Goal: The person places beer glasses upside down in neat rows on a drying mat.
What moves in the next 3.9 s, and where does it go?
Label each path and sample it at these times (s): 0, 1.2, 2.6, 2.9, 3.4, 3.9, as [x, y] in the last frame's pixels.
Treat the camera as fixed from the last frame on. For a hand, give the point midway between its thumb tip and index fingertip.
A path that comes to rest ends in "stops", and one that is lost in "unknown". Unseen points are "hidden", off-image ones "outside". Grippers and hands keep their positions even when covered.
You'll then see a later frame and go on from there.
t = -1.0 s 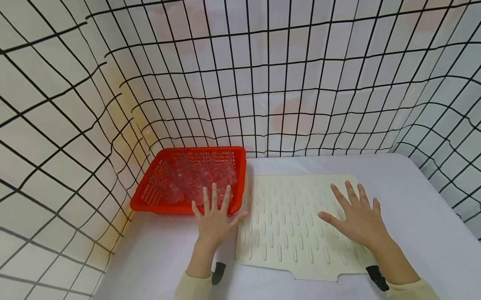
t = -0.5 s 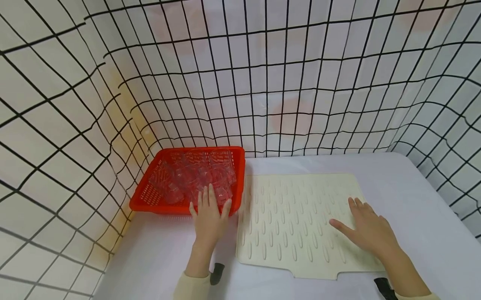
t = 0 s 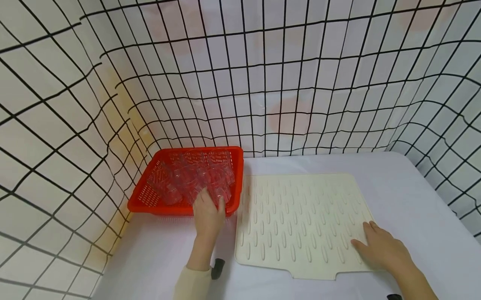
clear beer glass with handle: [219, 190] [219, 190] [218, 185] [216, 183] [217, 181] [225, 179]
left hand: [220, 194] [220, 194] [214, 183] [208, 183] [211, 183] [217, 185]

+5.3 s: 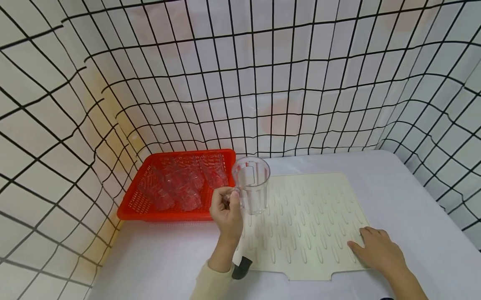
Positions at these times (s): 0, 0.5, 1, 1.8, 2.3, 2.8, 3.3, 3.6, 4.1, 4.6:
clear beer glass with handle: [252, 186] [257, 187] [261, 188] [271, 191] [276, 193] [280, 193] [283, 195] [286, 197] [289, 198] [290, 199]
left hand: [238, 191] [243, 191] [246, 192] [255, 195] [258, 196] [262, 196] [265, 197] [268, 199] stops

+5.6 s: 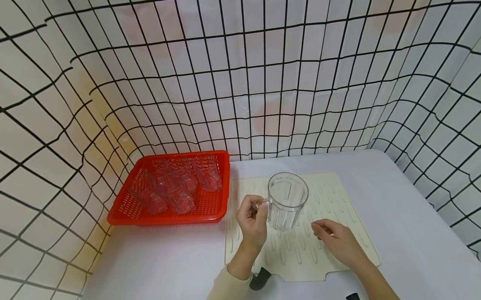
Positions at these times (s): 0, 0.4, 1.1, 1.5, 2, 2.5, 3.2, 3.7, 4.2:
clear beer glass with handle: [286, 201] [286, 203] [292, 202] [305, 207] [307, 211] [307, 214] stops
left hand: [267, 202] [266, 204] [274, 204] [284, 207] [287, 212] [287, 217] [288, 222] [287, 224] [283, 221]
right hand: [314, 225] [299, 224] [303, 220] [309, 214] [317, 203] [318, 200] stops

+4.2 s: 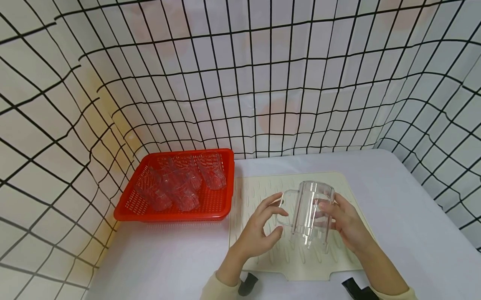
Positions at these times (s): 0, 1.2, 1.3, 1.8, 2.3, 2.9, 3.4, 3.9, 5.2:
clear beer glass with handle: [313, 215] [315, 215] [316, 214] [322, 207] [330, 193] [339, 176] [339, 173] [336, 172] [332, 172]
left hand: [287, 220] [290, 201] [290, 199] [298, 191] [307, 178] [318, 164] [320, 161] [318, 162] [315, 166]
right hand: [322, 199] [324, 204] [325, 204] [332, 199] [340, 187] [348, 170] [348, 165] [345, 165] [342, 165]

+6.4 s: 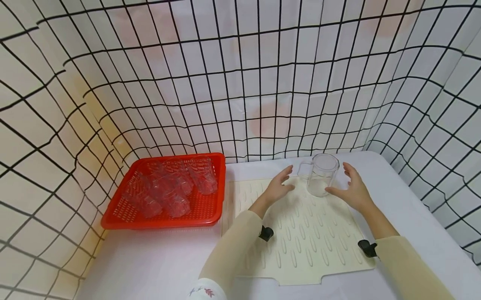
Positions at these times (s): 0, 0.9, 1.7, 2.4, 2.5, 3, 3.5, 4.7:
clear beer glass with handle: [176, 203] [176, 203] [176, 203] [176, 203] [176, 203] [174, 195] [173, 191] [165, 192]
left hand: [296, 175] [281, 200] [225, 202] [179, 198] [182, 198] [185, 199] [181, 197] [163, 193]
right hand: [338, 175] [346, 196] [341, 223] [336, 233] stops

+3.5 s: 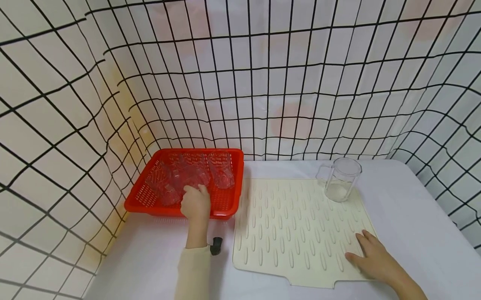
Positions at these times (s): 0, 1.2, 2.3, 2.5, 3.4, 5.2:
clear beer glass with handle: [192, 182] [186, 183] [194, 177] [201, 176] [227, 178] [280, 198]
left hand: [200, 189] [184, 183] [189, 177] [194, 178] [217, 180] [267, 199]

